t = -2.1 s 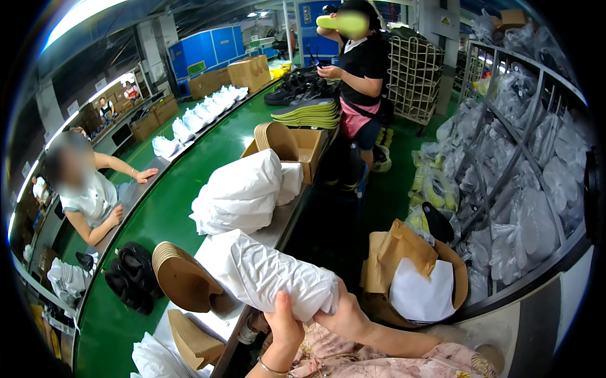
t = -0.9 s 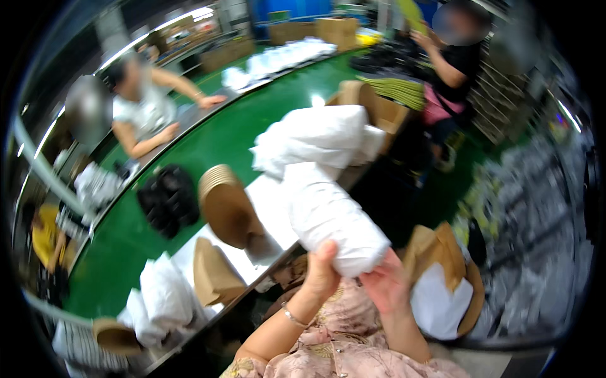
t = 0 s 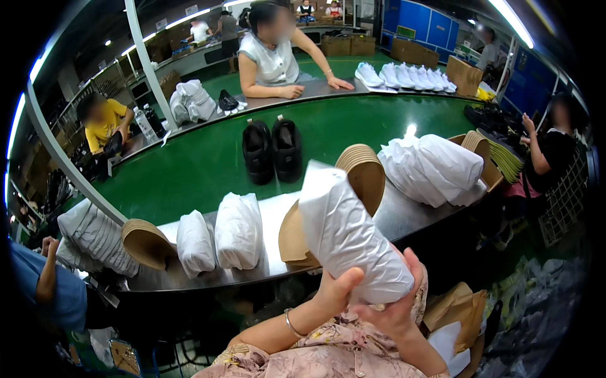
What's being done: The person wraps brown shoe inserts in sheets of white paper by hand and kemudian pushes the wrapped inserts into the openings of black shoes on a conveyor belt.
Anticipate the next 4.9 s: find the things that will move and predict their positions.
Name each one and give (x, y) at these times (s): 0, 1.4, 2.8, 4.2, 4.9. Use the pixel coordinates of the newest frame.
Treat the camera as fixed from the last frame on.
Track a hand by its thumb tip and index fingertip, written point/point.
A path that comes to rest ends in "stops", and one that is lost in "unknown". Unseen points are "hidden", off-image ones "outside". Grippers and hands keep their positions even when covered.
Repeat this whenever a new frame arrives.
white paper-wrapped shoe insert: (352, 236) (202, 231) (196, 234) stops
brown shoe insert: (149, 242) (149, 242) (149, 241) (147, 249) (349, 310)
left hand: (356, 270)/(359, 240) (186, 217)/(191, 214) (143, 236)/(144, 227) (139, 229)/(145, 221) (322, 284)/(338, 283)
right hand: (355, 312)/(410, 253) (191, 263)/(186, 240) (160, 247)/(159, 242) (156, 260)/(155, 253) (377, 264)/(371, 256)

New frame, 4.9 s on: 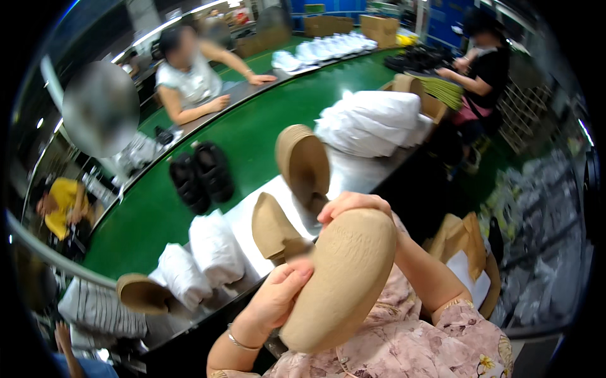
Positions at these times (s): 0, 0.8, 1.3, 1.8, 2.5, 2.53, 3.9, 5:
brown shoe insert: (339, 279) (381, 240) (366, 249) (367, 250) (376, 247) (376, 247) (384, 186) (386, 195)
white paper sheet: (468, 276) (473, 282) (458, 292) (460, 294) (464, 288) (464, 287) (427, 235) (418, 236)
left hand: (303, 265)/(319, 259) (365, 226)/(371, 231) (353, 234)/(356, 239) (354, 236)/(357, 241) (363, 234)/(365, 241) (363, 235)/(365, 241) (375, 210)/(376, 212) (364, 212)/(375, 219)
right hand: (345, 227)/(336, 222) (446, 272)/(446, 273) (440, 307)/(444, 305) (441, 297)/(446, 295) (452, 291)/(452, 292) (453, 290)/(453, 291) (407, 204)/(410, 175) (387, 216)/(381, 214)

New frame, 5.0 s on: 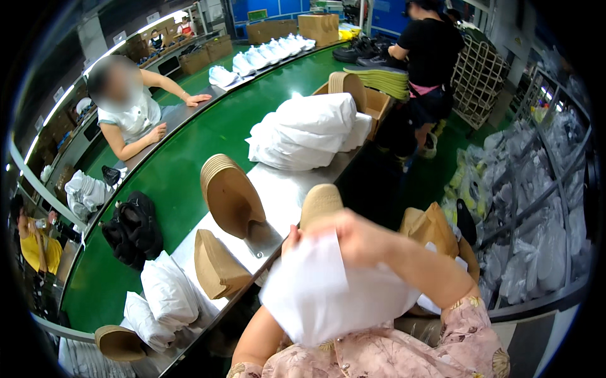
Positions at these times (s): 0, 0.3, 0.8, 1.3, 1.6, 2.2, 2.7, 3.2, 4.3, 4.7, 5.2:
brown shoe insert: (322, 213) (338, 241) (338, 228) (347, 239) (349, 240) (364, 247) (371, 253) (357, 242) (317, 245) (327, 238) (329, 239)
white paper sheet: (333, 288) (349, 253) (354, 249) (351, 258) (359, 257) (368, 262) (367, 264) (357, 247) (325, 260) (334, 253) (335, 252)
left hand: (300, 235)/(315, 239) (293, 230)/(315, 222) (308, 240)/(319, 233) (306, 242)/(306, 244) (320, 233)/(312, 204) (342, 236)/(344, 206) (345, 226)/(339, 203) (309, 214)/(301, 209) (288, 238)/(299, 235) (289, 230)/(306, 231) (301, 229)/(313, 233)
right hand: (316, 245)/(309, 244) (346, 195)/(344, 196) (349, 184)/(343, 187) (360, 189)/(349, 192) (353, 199)/(349, 199) (365, 201)/(371, 200) (362, 205)/(364, 207) (352, 196)/(362, 205) (331, 242)/(329, 212) (357, 222)/(363, 200) (342, 234)/(335, 228)

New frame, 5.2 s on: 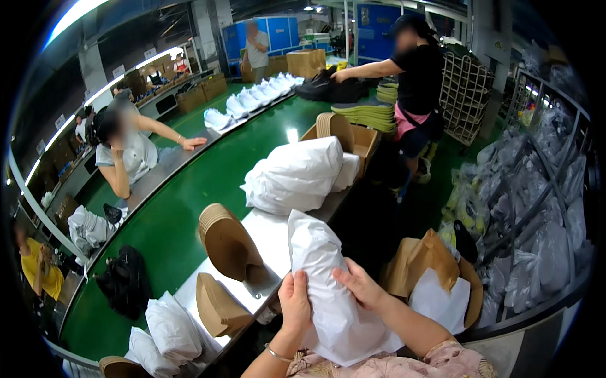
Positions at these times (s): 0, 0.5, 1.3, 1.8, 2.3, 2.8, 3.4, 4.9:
brown shoe insert: (322, 279) (341, 277) (343, 269) (338, 270) (350, 267) (331, 266) (327, 265) (286, 163)
white paper sheet: (329, 291) (344, 286) (343, 280) (340, 278) (351, 271) (333, 274) (327, 265) (286, 163)
left hand: (295, 272)/(307, 275) (324, 303)/(324, 294) (306, 277)/(314, 278) (301, 271)/(304, 275) (324, 280)/(333, 278) (306, 276)/(329, 273) (341, 280)/(335, 264) (312, 135)/(299, 146)
right hand: (334, 274)/(329, 267) (363, 268)/(352, 259) (373, 254)/(347, 253) (364, 255)/(333, 258) (368, 265)/(355, 251) (346, 264)/(331, 260) (370, 292)/(360, 259) (359, 121)/(328, 130)

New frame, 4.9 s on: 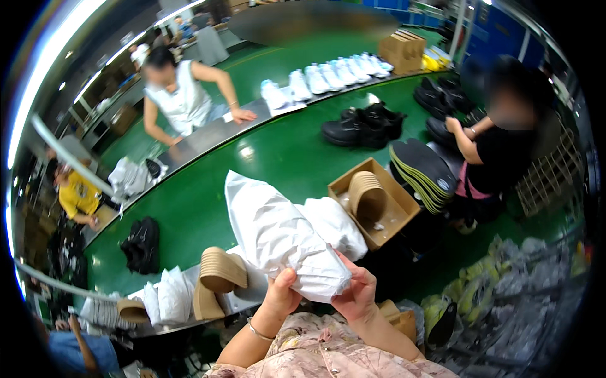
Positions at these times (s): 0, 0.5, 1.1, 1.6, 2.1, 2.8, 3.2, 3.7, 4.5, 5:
brown shoe insert: (286, 241) (243, 250) (170, 291) (167, 306) (155, 314) (149, 295) stops
white paper sheet: (286, 241) (243, 250) (170, 291) (167, 306) (155, 314) (149, 295) stops
white paper-wrapped shoe insert: (331, 225) (331, 225) (331, 225) (331, 225) (331, 225) (331, 225) (309, 235) (301, 178) (376, 109) (343, 131)
black shoe: (354, 133) (354, 133) (354, 133) (354, 133) (354, 133) (354, 133) (354, 133) (354, 133) (342, 135) (337, 141)
left hand: (289, 272)/(297, 242) (206, 285)/(216, 249) (159, 326)/(135, 329) (172, 319)/(156, 327) (166, 325)/(151, 340) (158, 297)/(149, 291) (293, 250)/(280, 245) (278, 168)/(298, 165) (342, 123)/(322, 130) (333, 131)/(332, 133)
right hand: (352, 271)/(328, 248) (224, 290)/(230, 217) (136, 266)/(139, 268) (152, 288)/(153, 281) (146, 183)/(149, 180) (347, 247)/(363, 207) (331, 264)/(344, 236) (320, 209)/(328, 195) (394, 119)/(393, 106) (348, 139)/(345, 133)

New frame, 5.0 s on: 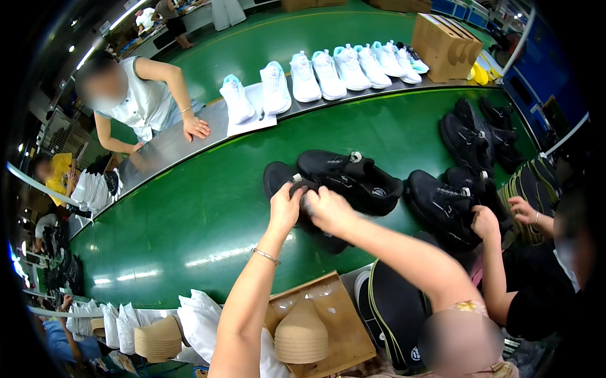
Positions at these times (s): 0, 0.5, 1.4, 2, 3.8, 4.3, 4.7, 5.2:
white paper-wrapped shoe insert: (309, 200) (298, 204) (281, 217) stops
white paper-wrapped shoe insert: hidden hidden hidden (252, 344) (392, 198) (340, 188) (327, 191) (323, 193)
black shoe: (303, 205) (295, 209) (292, 213) (277, 214) stops
black shoe: (350, 180) (350, 180) (350, 180) (350, 180) (350, 180) (324, 181) (320, 184) (320, 187)
left hand: (299, 189)/(299, 188) (293, 195)/(293, 194) (288, 192)/(279, 187) (211, 345)/(200, 335) (329, 177)/(315, 178) (328, 172)/(320, 173) (322, 176)/(317, 175) (323, 179)/(318, 179)
right hand: (318, 210)/(314, 200) (305, 218)/(301, 201) (332, 202)/(323, 184) outside/(278, 361) (411, 226)/(431, 209) (355, 201)/(355, 183) (337, 205)/(339, 185) (331, 202)/(331, 188)

